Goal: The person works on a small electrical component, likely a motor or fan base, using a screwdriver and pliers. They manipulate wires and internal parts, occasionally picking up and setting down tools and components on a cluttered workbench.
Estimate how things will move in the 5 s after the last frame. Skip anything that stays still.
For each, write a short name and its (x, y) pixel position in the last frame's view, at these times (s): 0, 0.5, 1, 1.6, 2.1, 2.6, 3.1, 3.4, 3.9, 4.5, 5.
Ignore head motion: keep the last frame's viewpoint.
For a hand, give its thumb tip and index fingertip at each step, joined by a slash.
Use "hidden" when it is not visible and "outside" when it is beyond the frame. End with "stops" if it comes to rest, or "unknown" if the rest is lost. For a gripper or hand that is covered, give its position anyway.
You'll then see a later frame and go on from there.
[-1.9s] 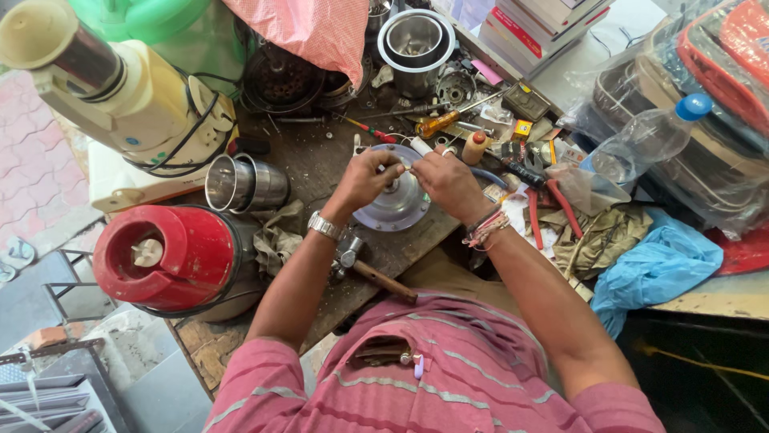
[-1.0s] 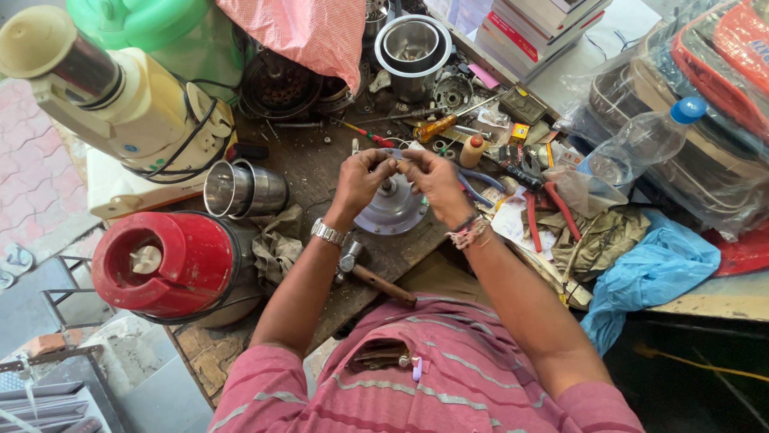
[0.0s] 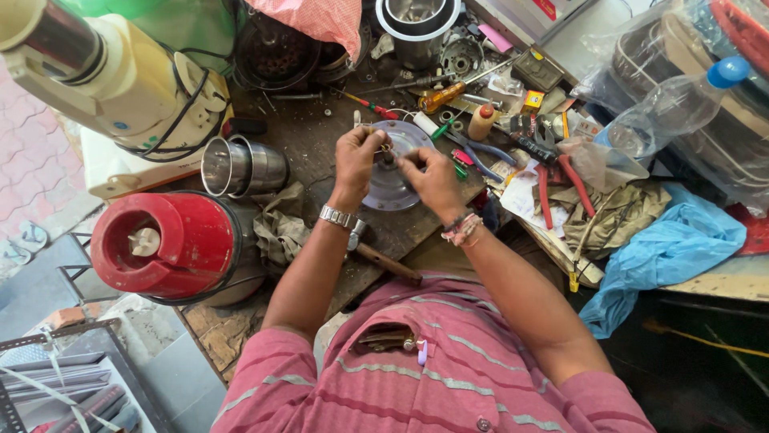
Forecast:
small green-handled screwdriver: (442, 129) (442, 129) (442, 129) (438, 122) (444, 145) (425, 170) (416, 170) (413, 168) (406, 164) (406, 161) (409, 167)
left hand: (381, 130)/(385, 134) (342, 98)/(350, 102) (392, 157)/(386, 143) (390, 159)/(383, 147) (395, 156)/(389, 146) (384, 145)/(387, 132) (385, 145)/(384, 132) (385, 145)/(382, 134) stops
right hand: (400, 163)/(404, 160) (452, 163)/(454, 158) (450, 146)/(448, 142) (448, 138)/(447, 135) (449, 152)/(450, 135) (429, 174)/(428, 164) (410, 169)/(414, 158) (405, 164)/(409, 156) (404, 163)/(408, 158) (410, 164)/(407, 157) (403, 168)/(404, 157)

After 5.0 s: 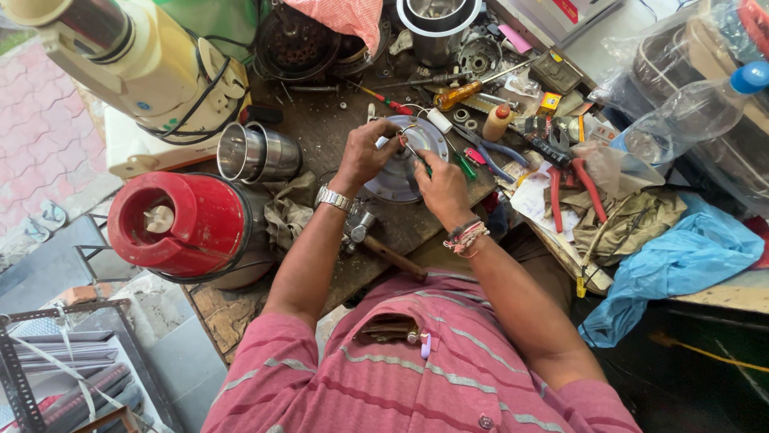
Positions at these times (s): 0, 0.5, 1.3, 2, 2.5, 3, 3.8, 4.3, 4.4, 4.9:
small green-handled screwdriver: (422, 161) (424, 161) (416, 153) (417, 157) (420, 152) (425, 157) (420, 149) (415, 145) (415, 149) (431, 158)
right hand: (415, 162)/(417, 151) (418, 161)/(420, 151) (414, 159)/(415, 147) (414, 161)/(414, 150) (423, 160)/(419, 148) (421, 158)/(421, 149) (430, 154)/(418, 143) (420, 156)/(407, 145) (428, 160)/(409, 150) (428, 161)/(429, 151)

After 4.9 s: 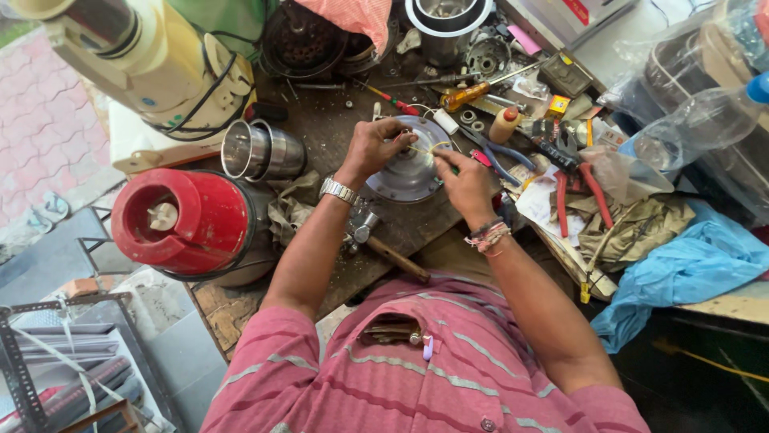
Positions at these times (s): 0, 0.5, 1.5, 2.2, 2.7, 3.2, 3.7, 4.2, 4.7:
small green-handled screwdriver: (439, 158) (432, 161) (423, 140) (439, 161) (420, 155) (425, 154) (427, 152) hidden hidden
left hand: (415, 136)/(409, 129) (416, 138)/(408, 131) (411, 140)/(412, 131) (413, 140)/(403, 135) (415, 137)/(399, 137) (413, 141)/(407, 135) (410, 144)/(404, 139) (416, 102)/(436, 109) (394, 91)/(439, 113)
right hand: (436, 161)/(436, 151) (421, 156)/(423, 149) (439, 147)/(424, 141) (435, 165)/(436, 155) (421, 157)/(426, 155) (425, 152)/(417, 153) (425, 159)/(420, 144) (437, 160)/(420, 149) (433, 165)/(417, 155)

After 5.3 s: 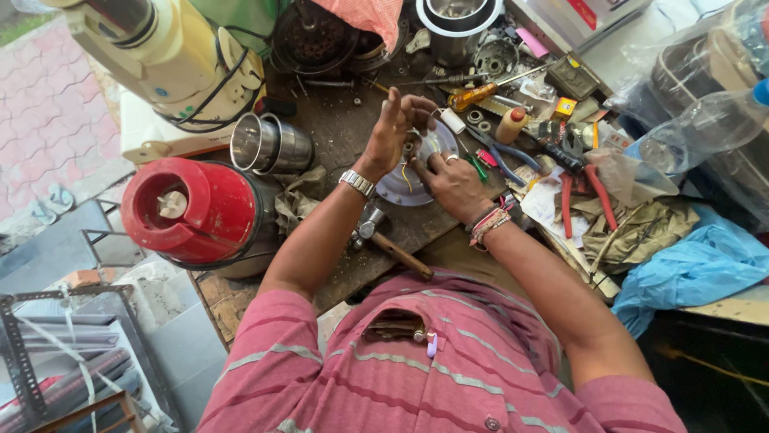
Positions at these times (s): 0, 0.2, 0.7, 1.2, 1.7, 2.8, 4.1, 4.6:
round grey fan motor with wires: (413, 160) (412, 158) (408, 158) (415, 160) (418, 179) stops
small green-handled screwdriver: hidden hidden (439, 205) (450, 191) (462, 257) (471, 158) (447, 174) (443, 171)
white plastic terminal connector: (382, 110) (382, 110) (382, 110) (382, 110) (382, 110) (417, 123) (427, 174) (422, 170)
left hand: (388, 90)/(431, 108) (380, 115)/(385, 119) (396, 172)/(385, 158) (382, 141)/(381, 136) (351, 161)/(345, 138) (395, 123)/(404, 115) (427, 166)/(410, 166) (421, 182)/(409, 165)
right hand: (432, 175)/(412, 158) (431, 175)/(411, 159) (436, 208)/(435, 197) (437, 191)/(450, 173) (449, 260)/(445, 245) (447, 156)/(455, 132) (432, 181)/(432, 166) (431, 175)/(429, 161)

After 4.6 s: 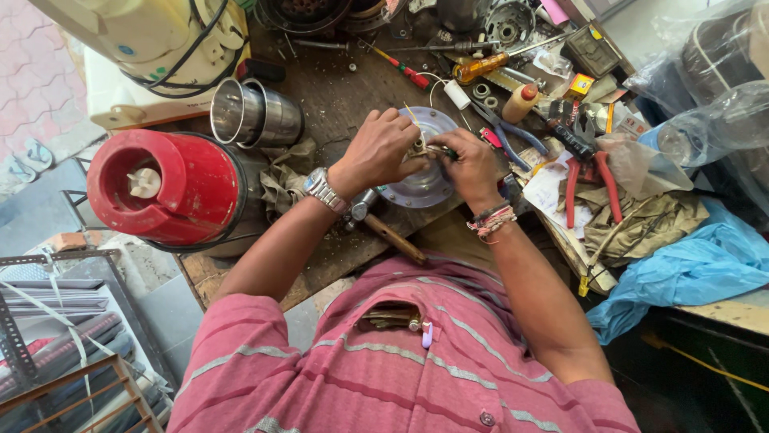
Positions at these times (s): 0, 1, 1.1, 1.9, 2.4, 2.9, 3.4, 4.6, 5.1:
small green-handled screwdriver: (446, 152) (477, 225) (474, 228) (444, 241) (414, 258) (440, 270) (447, 262) (499, 246) (501, 245)
crumpled khaki rag: (286, 178) (289, 175) (305, 188) (213, 278) (234, 289) stops
nested steel mixer jars: (255, 114) (255, 114) (255, 114) (255, 114) (255, 114) (255, 114) (255, 114) (306, 95) (285, 95)
wooden-handled hammer: (383, 231) (383, 231) (383, 231) (383, 231) (383, 231) (401, 250) (403, 247) (381, 253) (381, 253)
left hand: (422, 163)/(411, 144) (325, 197)/(333, 190) (319, 188)/(319, 183) (294, 270)/(283, 269) (141, 177)/(41, 188) unknown
right hand: (433, 156)/(432, 140) (456, 211)/(463, 196) (452, 214)/(458, 201) (421, 232)/(422, 221) (405, 263)/(404, 231) (429, 275)/(418, 245) (432, 273)/(418, 241) (483, 236)/(483, 229) (484, 234)/(484, 229)

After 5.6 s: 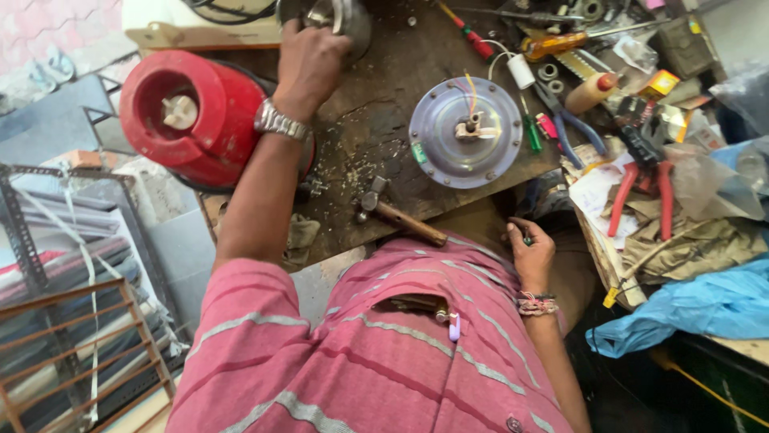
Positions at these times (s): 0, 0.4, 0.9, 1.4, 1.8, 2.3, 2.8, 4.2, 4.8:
round grey fan motor with wires: (465, 132) (465, 132) (475, 173) (469, 168) (466, 139) (466, 139) (465, 146) (467, 124) (467, 124)
small green-handled screwdriver: (526, 239) (519, 217) (514, 221) (505, 218) (500, 204) (488, 211) (509, 188) (506, 153) (517, 144)
left hand: (337, 48)/(346, 55) (411, 102)/(411, 79) (431, 152)/(432, 132) (446, 84)/(453, 72) (412, 78)/(410, 67) (456, 196)/(467, 156) (454, 202)/(435, 127) (472, 144)/(465, 134) (468, 149)/(467, 131)
right hand: (511, 225)/(511, 220) (504, 203)/(517, 189) (490, 208)/(514, 180) (487, 207)/(517, 185) (484, 193)/(511, 171) (463, 205)/(462, 194) (493, 178)/(489, 175) (482, 142)/(488, 137) (482, 143)/(512, 132)

